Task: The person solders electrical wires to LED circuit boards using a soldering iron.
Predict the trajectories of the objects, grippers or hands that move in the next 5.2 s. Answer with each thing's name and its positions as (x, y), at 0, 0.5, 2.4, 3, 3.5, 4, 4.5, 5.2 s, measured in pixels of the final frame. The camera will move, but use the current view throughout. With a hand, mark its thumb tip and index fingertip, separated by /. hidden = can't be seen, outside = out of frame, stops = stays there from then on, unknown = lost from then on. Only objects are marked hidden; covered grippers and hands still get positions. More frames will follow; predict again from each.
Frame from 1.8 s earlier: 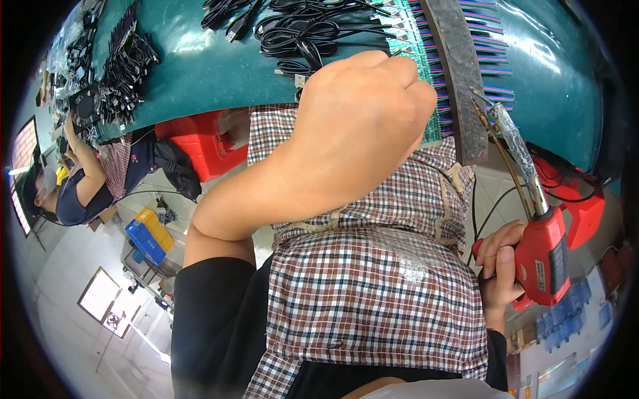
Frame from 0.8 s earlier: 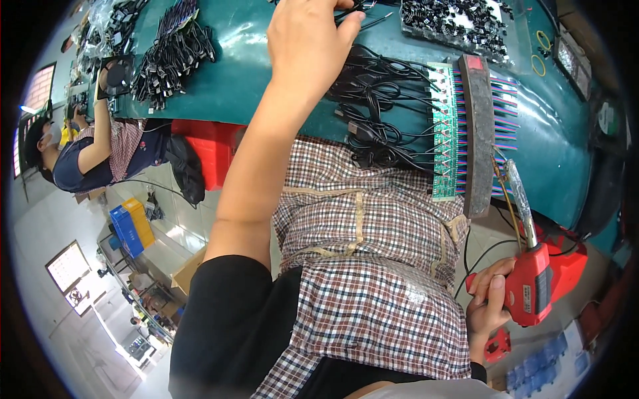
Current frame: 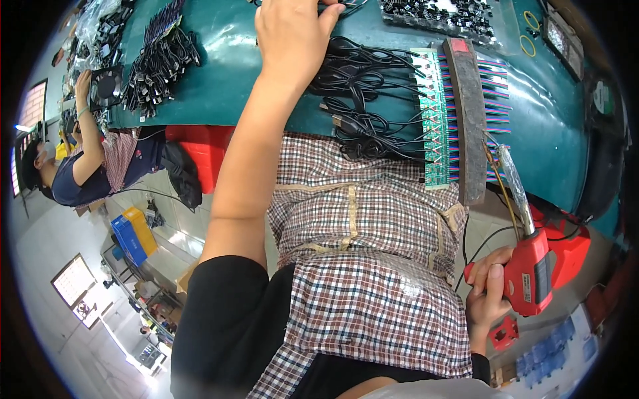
red soldering gun: (526, 267) (524, 276) (503, 282) (500, 282) (506, 285) (520, 279) (521, 279) (523, 254)
coiled black USB cable: (344, 4) hidden hidden hidden hidden hidden (371, 151) hidden
coiled black USB cable: (304, 48) (304, 48) (304, 48) (304, 48) (304, 48) (304, 48) (352, 105) (403, 181)
left hand: (336, 7)/(326, 0) (381, 61)/(389, 52) (421, 165)/(425, 161) (417, 166)/(424, 163) (417, 166)/(422, 165) (430, 166)/(428, 159) (342, 6)/(334, 6) (430, 183)/(429, 180)
right hand: (493, 262)/(495, 259) (490, 271)/(490, 266) (465, 283)/(466, 278) (460, 282)/(464, 279) (468, 283)/(470, 282) (487, 275)/(488, 275) (490, 275)/(490, 274) (467, 252)/(486, 227)

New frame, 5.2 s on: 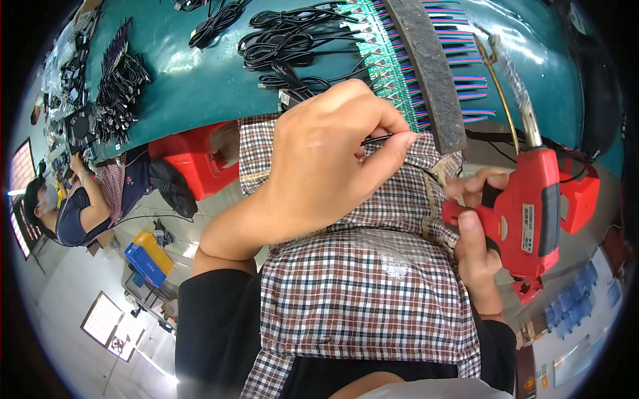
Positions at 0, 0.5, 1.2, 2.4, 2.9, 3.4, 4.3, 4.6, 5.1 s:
red soldering gun: (529, 204) (518, 188) (517, 247) (509, 246) (512, 248) (510, 247) (540, 244) (557, 225) (556, 130)
left hand: (398, 138)/(395, 135) (402, 144)/(396, 139) (392, 126)/(380, 130) (390, 126)/(380, 130) (391, 127)/(382, 129) (392, 128)/(383, 125) (391, 128)/(383, 125) (392, 128)/(385, 124) (385, 131)/(383, 123)
right hand: (462, 211)/(480, 178) (440, 210)/(469, 155) (469, 251)/(484, 222) (466, 247)/(472, 245) (469, 251)/(474, 243) (467, 255)/(470, 242) (503, 238)/(501, 236) (517, 217)/(518, 208) (490, 128)/(517, 102)

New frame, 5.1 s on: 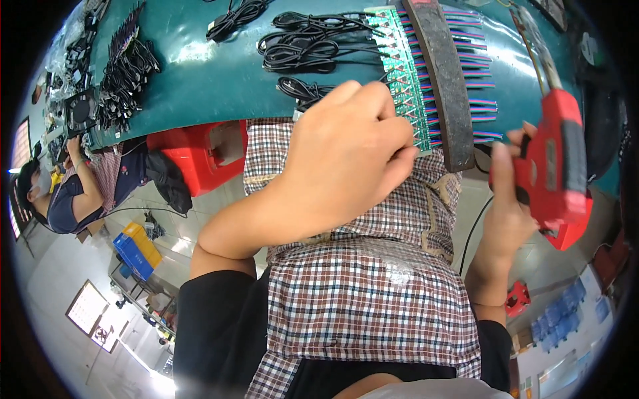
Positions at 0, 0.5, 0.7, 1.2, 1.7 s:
red soldering gun: (557, 155) (500, 87) (553, 96) (557, 102) (556, 109)
dark metal weight bar: (447, 80) (452, 55) (516, 72) (534, 74) (539, 82)
green LED circuit board panel with wires: (403, 78) (410, 84) (411, 82) (264, 32) (132, 38)
left hand: (398, 145)/(397, 137) (392, 59)/(371, 8) (391, 58)/(363, 6) (151, 24)/outside (110, 43)/(88, 51)
right hand: (495, 149)/(523, 126) (455, 97)/(509, 78) (506, 94)/(553, 95) (530, 103)/(563, 104) (533, 109)/(563, 111)

